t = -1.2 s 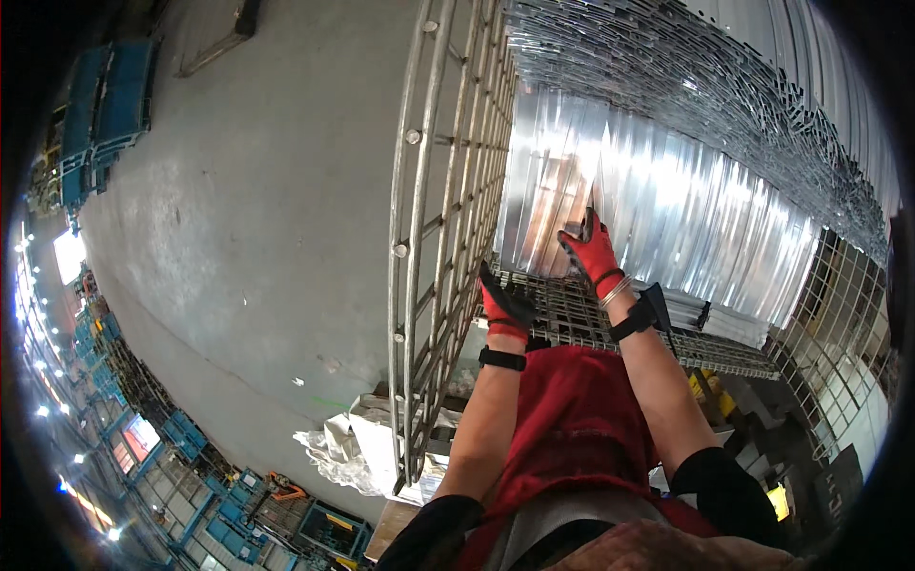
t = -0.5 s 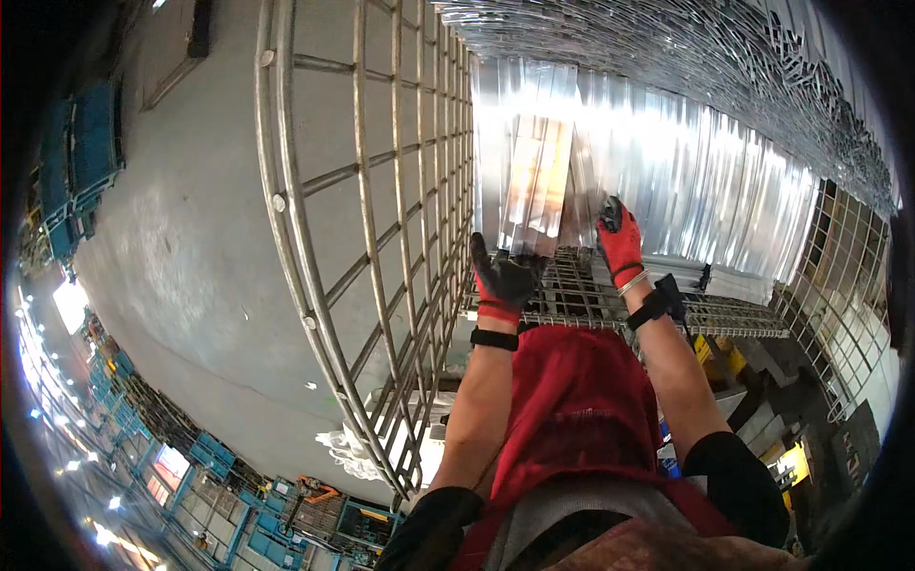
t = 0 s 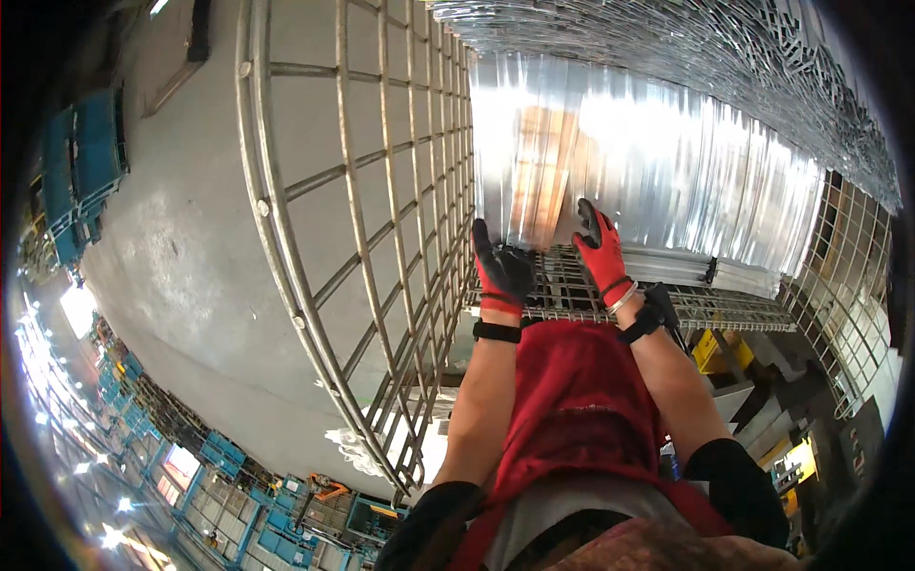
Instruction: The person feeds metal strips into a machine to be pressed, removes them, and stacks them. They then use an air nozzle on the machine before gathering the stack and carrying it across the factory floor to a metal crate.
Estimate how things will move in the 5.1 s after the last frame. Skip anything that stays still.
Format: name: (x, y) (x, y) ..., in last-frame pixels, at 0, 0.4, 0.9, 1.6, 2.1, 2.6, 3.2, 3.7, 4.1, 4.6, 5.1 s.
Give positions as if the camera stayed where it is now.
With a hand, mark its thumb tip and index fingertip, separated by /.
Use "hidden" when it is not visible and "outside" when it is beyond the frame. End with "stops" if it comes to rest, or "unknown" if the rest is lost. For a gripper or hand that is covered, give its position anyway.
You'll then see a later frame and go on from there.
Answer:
stack of shiny metal strips: (540, 157) (529, 150) (506, 147) hidden hidden hidden hidden hidden hidden hidden hidden
single shiny metal strip: hidden hidden hidden (554, 154) (535, 172) (494, 149) hidden hidden hidden hidden hidden
left hand: (474, 227)/(500, 211) (472, 217)/(491, 209) (525, 248)/(535, 237) (552, 243)/(528, 235) (538, 276)/(528, 260) (485, 255)/(487, 254) (462, 230)/(489, 224) (473, 222)/(495, 211) (472, 230)/(489, 215) (459, 227)/(478, 213) (487, 239)/(502, 234)
right hand: (571, 234)/(581, 203) (547, 196)/(563, 166) (560, 184)/(580, 155) (560, 183)/(572, 158) (572, 206)/(564, 186) (506, 171)/(503, 163) (574, 257)/(562, 253) (551, 256)/(541, 248) (566, 238)/(558, 243) (572, 237)/(562, 243) (567, 241)/(551, 245)

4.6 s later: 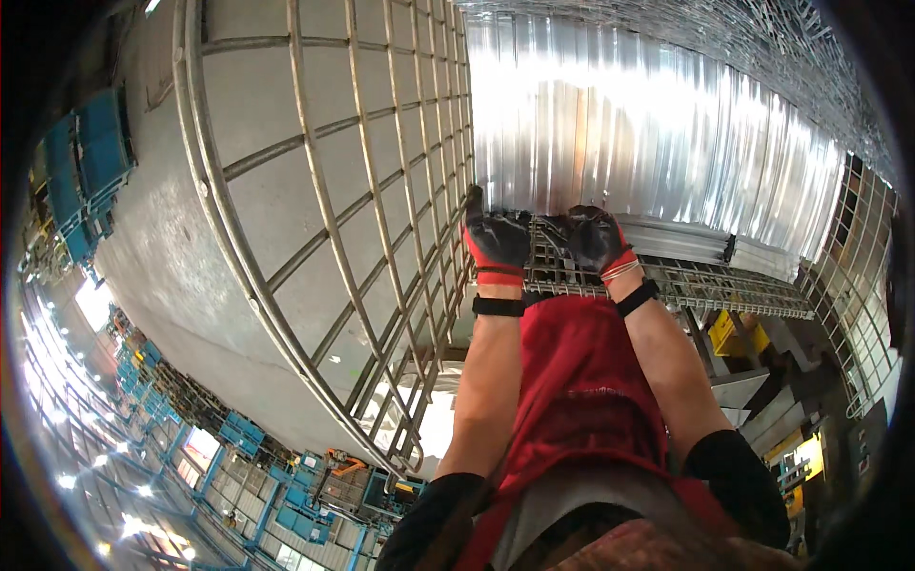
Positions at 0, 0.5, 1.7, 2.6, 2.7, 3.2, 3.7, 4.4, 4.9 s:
left hand: (474, 195)/(494, 181) (504, 208)/(520, 204) (513, 289)/(527, 275) (438, 387)/(443, 377) (448, 389)/(448, 383) (398, 384)/(413, 378) (371, 369)/(378, 362) (349, 381)/(354, 369) (310, 377)/(310, 365)
right hand: (592, 209)/(581, 215) (587, 213)/(571, 216) (562, 195)/(542, 208) (437, 306)/(440, 308) (408, 324)/(414, 325) (319, 337)/(330, 331) (250, 341)/(261, 339) (317, 411)/(320, 404) (292, 427)/(296, 422)

